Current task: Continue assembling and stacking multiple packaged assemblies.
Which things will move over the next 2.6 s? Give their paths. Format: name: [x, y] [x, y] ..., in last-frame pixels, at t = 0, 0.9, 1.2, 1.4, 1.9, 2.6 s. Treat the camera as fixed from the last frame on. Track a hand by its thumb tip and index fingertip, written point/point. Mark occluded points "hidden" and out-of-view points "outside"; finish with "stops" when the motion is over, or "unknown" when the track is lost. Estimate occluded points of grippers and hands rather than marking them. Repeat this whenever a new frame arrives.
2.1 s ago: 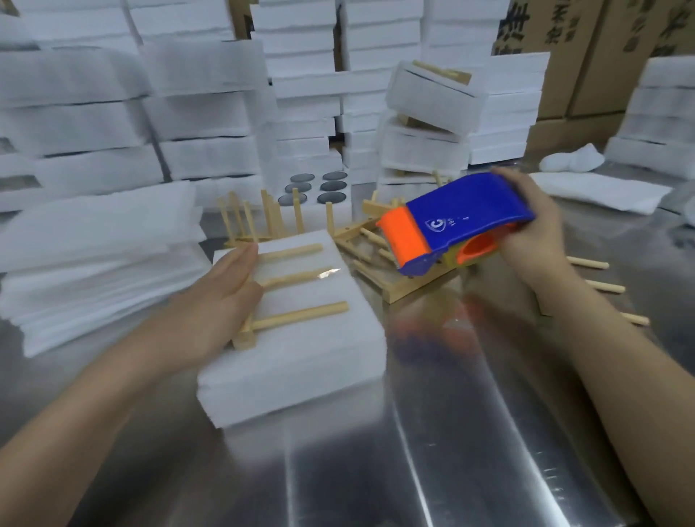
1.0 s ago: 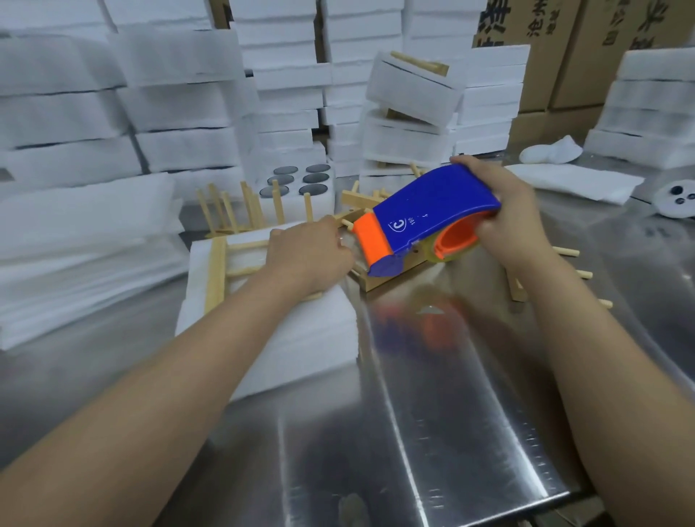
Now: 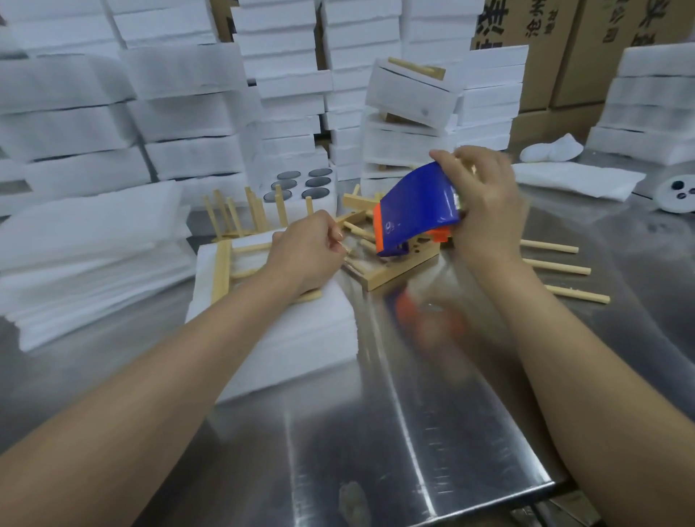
blue and orange tape dispenser: [418, 211] [450, 253] [458, 251] stops
white foam package with taped wooden rack: [282, 321] [282, 321] [282, 321] [282, 321] [283, 323] [244, 340]
left hand: [336, 243]/[340, 237] [335, 190]/[342, 237] [334, 184]/[347, 230] [333, 185]/[341, 220] [335, 193]/[339, 236] [314, 264]/[312, 266]
right hand: [441, 201]/[446, 149] [467, 229]/[483, 186] [407, 198]/[384, 178] [345, 257]/[354, 238] [336, 262]/[352, 239] [315, 287]/[326, 265]

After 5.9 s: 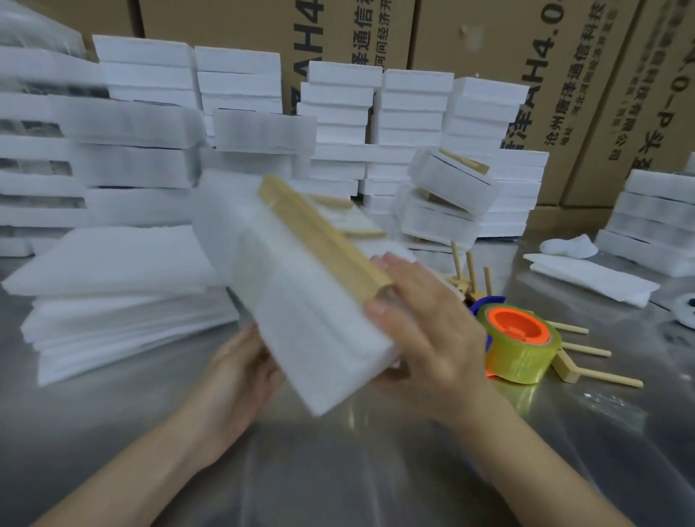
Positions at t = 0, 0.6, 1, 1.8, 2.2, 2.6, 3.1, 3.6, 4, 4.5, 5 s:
white foam package with taped wooden rack: [304, 288] [442, 99] [438, 124] [452, 133] stops
white foam tray with six cups: [337, 252] [337, 252] [337, 252] [325, 247] [353, 232] [335, 251] [277, 377] [287, 405] [287, 405] [315, 415] [324, 438]
thin white foam sheet: [114, 259] [114, 259] [114, 259] [114, 259] [114, 259] [114, 259] [138, 253] [304, 318] [318, 310] [316, 324] [332, 353]
left hand: [278, 326]/[300, 313] [273, 341]/[292, 356] [273, 345]/[287, 363] [281, 335]/[294, 349] [273, 339]/[292, 355] [213, 309]/[230, 286] [108, 297]/[119, 270] [233, 313]/[246, 291] [184, 308]/[195, 298] [262, 341]/[279, 324] [271, 335]/[283, 319]
right hand: [343, 339]/[357, 295] [460, 130]/[456, 79] [443, 148]/[449, 98] [334, 282]/[331, 256] [367, 244]/[355, 213] [370, 333]/[346, 258] [273, 392]/[269, 377] [371, 286]/[352, 282] [373, 308]/[356, 288] [354, 318]/[363, 308] [350, 331]/[353, 305]

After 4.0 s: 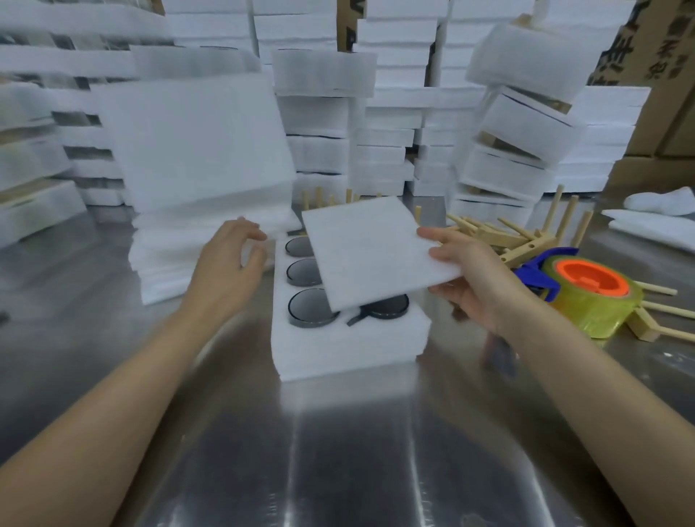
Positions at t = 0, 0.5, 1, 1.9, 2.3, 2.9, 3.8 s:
white foam tray with six cups: [347, 326] [373, 341] [381, 362] stops
thin white foam sheet: [375, 252] [373, 266] [388, 292] [375, 288] [365, 294] [379, 286] [379, 286]
wooden rack with three pegs: [387, 232] [387, 232] [387, 232] [387, 232] [387, 232] [412, 220] [375, 249]
left hand: [254, 243]/[262, 235] [324, 275]/[338, 262] [331, 271]/[342, 258] [335, 267]/[348, 263] [337, 267]/[341, 260] [352, 277]/[338, 242] [350, 275]/[325, 234]
right hand: [431, 250]/[415, 230] [412, 258]/[420, 252] [407, 270]/[410, 249] [392, 258]/[402, 237] [360, 273]/[359, 236] [425, 213]/[418, 209] [419, 256]/[444, 270]

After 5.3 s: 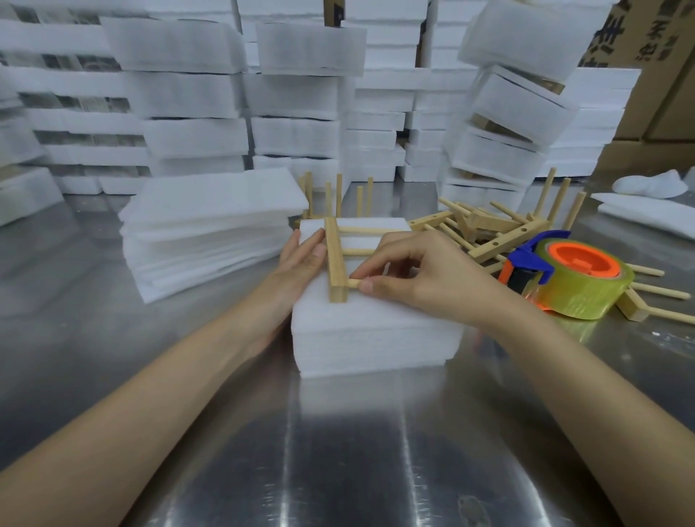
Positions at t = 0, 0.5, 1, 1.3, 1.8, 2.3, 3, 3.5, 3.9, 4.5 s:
blue and orange tape dispenser: [565, 274] [565, 274] [560, 275] [538, 190] [438, 178] [421, 190] [515, 197] [498, 226] [493, 233] [493, 234]
left hand: [328, 243]/[331, 224] [313, 237]/[331, 239] [300, 226]/[343, 238] [257, 199]/[294, 229] [296, 169]/[372, 243] [306, 207]/[331, 222] [226, 182]/[224, 218] [255, 237]/[255, 271] [282, 277]/[283, 297] [352, 201]/[357, 211]
right hand: [356, 283]/[350, 279] [505, 169]/[492, 159] [604, 265]/[613, 275] [577, 209]/[558, 203] [452, 226]/[446, 174] [445, 241]/[443, 184] [534, 208]/[565, 156] [525, 252]/[525, 197] [513, 259]/[519, 205] [514, 263]/[522, 210]

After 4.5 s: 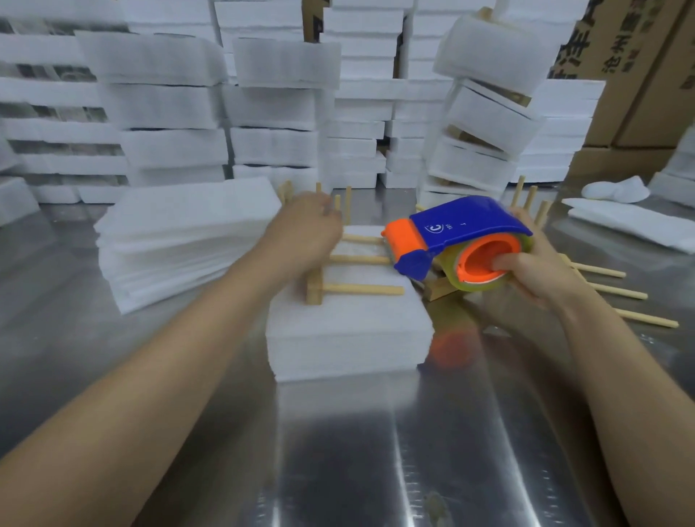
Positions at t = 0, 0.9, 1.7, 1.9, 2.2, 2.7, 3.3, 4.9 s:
blue and orange tape dispenser: [459, 241] [533, 247] [511, 246] [501, 245] [555, 224] [555, 252] [567, 261] [567, 261]
left hand: [326, 211]/[332, 220] [348, 232]/[331, 224] [431, 253]/[424, 261] [431, 255]/[427, 264] [440, 246]/[441, 255] [445, 216]/[447, 242] [446, 203]/[437, 249] unknown
right hand: [483, 268]/[488, 218] [554, 259]/[556, 224] [561, 249]/[538, 203] [556, 244]/[529, 198] [601, 230]/[602, 194] [595, 232]/[621, 252] [428, 280]/[442, 252] unknown

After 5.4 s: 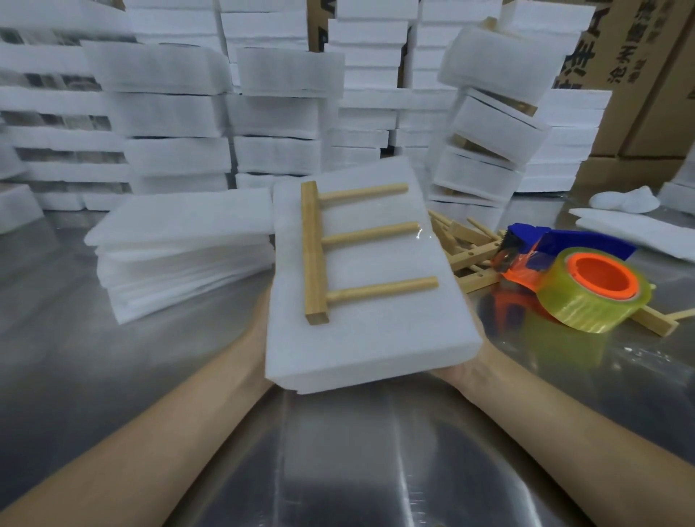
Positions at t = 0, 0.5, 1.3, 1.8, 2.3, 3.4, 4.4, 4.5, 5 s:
white foam tray with six cups: hidden [302, 315] [400, 175] [376, 170] [374, 208] hidden [376, 212] stops
thin white foam sheet: hidden [302, 215] [407, 116] [384, 147] [379, 187] hidden [376, 195] stops
wooden rack with three pegs: hidden [283, 189] [438, 131] [386, 140] [379, 181] hidden [378, 184] stops
white foam tray with six cups: [291, 73] [291, 73] [291, 73] [291, 73] [291, 73] [282, 134] [388, 331] [389, 330] [365, 316]
thin white foam sheet: [185, 216] [185, 216] [185, 216] [185, 216] [185, 216] [185, 216] [166, 208] [165, 208] [186, 177]

